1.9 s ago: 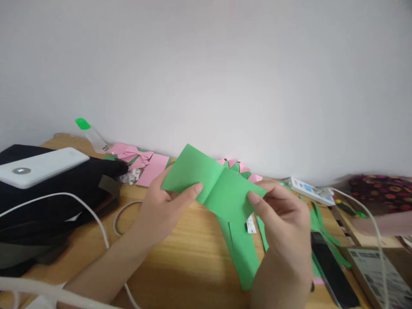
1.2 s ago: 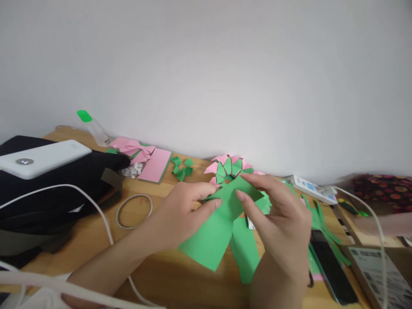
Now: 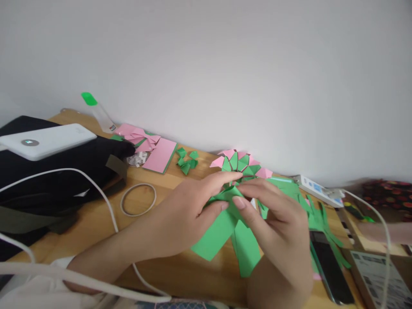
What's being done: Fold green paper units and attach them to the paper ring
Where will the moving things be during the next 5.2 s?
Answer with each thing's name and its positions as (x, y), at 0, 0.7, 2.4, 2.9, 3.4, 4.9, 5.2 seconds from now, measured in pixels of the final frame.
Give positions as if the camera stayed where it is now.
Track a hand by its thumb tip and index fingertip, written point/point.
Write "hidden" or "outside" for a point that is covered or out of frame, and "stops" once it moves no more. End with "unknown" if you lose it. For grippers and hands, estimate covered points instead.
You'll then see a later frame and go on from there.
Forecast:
creased green paper piece: (220, 223) (235, 213) (231, 211) stops
left hand: (225, 202)/(245, 175) (234, 198)/(226, 212) (230, 196)/(219, 215) (226, 195)/(224, 214) (226, 194)/(220, 215) (229, 204)/(218, 220) (223, 199)/(210, 222)
right hand: (236, 198)/(233, 197) (247, 195)/(250, 191) (242, 197)/(249, 188) (238, 202)/(244, 200) (239, 200)/(245, 200) (238, 205)/(238, 206) (236, 202)/(237, 205)

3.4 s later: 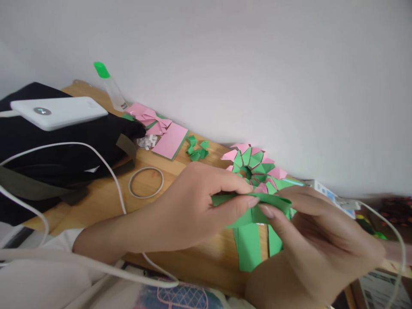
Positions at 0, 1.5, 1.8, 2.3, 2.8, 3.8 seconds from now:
creased green paper piece: (252, 212) (255, 213) (255, 212) (251, 208) (249, 210) (243, 207)
left hand: (248, 193)/(237, 214) (250, 204)/(235, 219) (243, 198)/(226, 220) (253, 192)/(237, 213) (244, 194)/(234, 210) (239, 179)/(246, 185)
right hand: (261, 201)/(274, 204) (260, 207)/(265, 209) (259, 204)/(265, 208) (263, 201)/(267, 201) (264, 201)/(270, 207) (280, 204)/(281, 200)

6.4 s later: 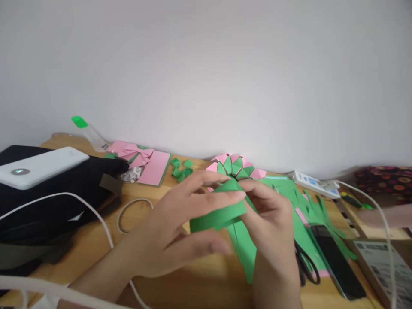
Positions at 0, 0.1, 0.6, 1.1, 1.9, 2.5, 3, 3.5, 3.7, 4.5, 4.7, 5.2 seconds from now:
left hand: (232, 227)/(243, 196) (223, 218)/(242, 195) (214, 195)/(223, 169) (220, 201)/(225, 183) (220, 200)/(218, 207) (222, 197)/(218, 207) (221, 197)/(214, 207) (222, 197)/(212, 207) (222, 198)/(211, 208) (221, 199)/(212, 212) (220, 199)/(212, 214) (217, 192)/(216, 201)
right hand: (231, 194)/(227, 198) (230, 194)/(227, 204) (224, 203)/(220, 201) (227, 200)/(224, 203) (224, 206)/(223, 211) (224, 206)/(221, 210) (224, 206)/(222, 209) (225, 208)/(224, 208) (224, 208)/(223, 206) (224, 204)/(223, 207) stops

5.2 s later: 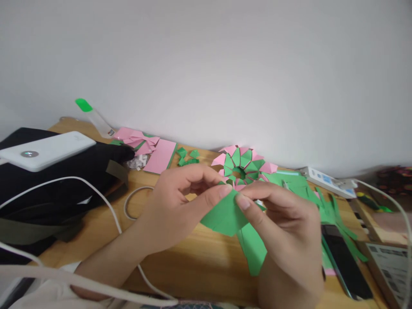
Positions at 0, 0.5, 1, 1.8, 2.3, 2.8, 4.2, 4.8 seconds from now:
creased green paper piece: (229, 213) (232, 205) (222, 198) (225, 212) (227, 213) (248, 212) (259, 209) outside
left hand: (230, 186)/(229, 196) (230, 185)/(231, 194) (222, 181)/(224, 188) (227, 190)/(229, 202) (232, 197)/(240, 207) (209, 174)/(219, 176) (226, 204)/(222, 188) outside/(229, 254)
right hand: (238, 199)/(236, 203) (245, 195)/(246, 195) (239, 198)/(241, 207) (263, 201)/(264, 201) (251, 205)/(249, 205) (281, 206)/(286, 197) (292, 215)/(288, 207) outside

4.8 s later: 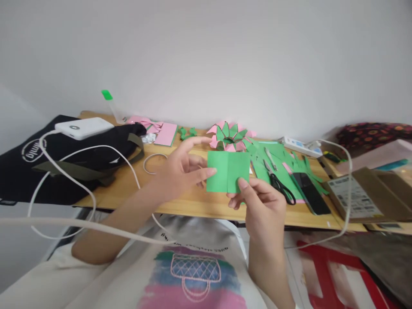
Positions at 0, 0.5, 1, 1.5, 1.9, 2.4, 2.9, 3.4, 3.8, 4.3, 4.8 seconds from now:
creased green paper piece: (228, 172) (226, 176) (216, 173) (210, 179) stops
left hand: (221, 168)/(215, 141) (225, 195)/(227, 166) (209, 178)/(215, 172) (196, 187)/(202, 182) (194, 180)/(199, 180) (194, 187)/(200, 182) (194, 186)/(199, 182) (195, 185)/(199, 181) (194, 181)/(198, 180) (195, 187)/(199, 182) (196, 185)/(201, 184)
right hand: (239, 179)/(238, 188) (225, 186)/(227, 190) (219, 177)/(223, 165) (211, 180)/(207, 182) (209, 178)/(208, 179) stops

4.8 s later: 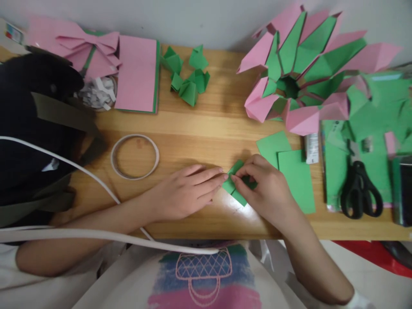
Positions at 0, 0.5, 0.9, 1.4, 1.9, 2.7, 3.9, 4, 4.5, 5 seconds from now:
creased green paper piece: (236, 182) (240, 180) (240, 181) (239, 181) (242, 184) (240, 176) stops
right hand: (235, 174)/(237, 181) (226, 203)/(226, 186) (233, 201)/(237, 183) (235, 199)/(240, 183) (250, 205)/(242, 201) (250, 183)/(249, 188) (248, 193)/(254, 180) (236, 209)/(239, 193) (223, 218)/(227, 192) (221, 217)/(226, 191)

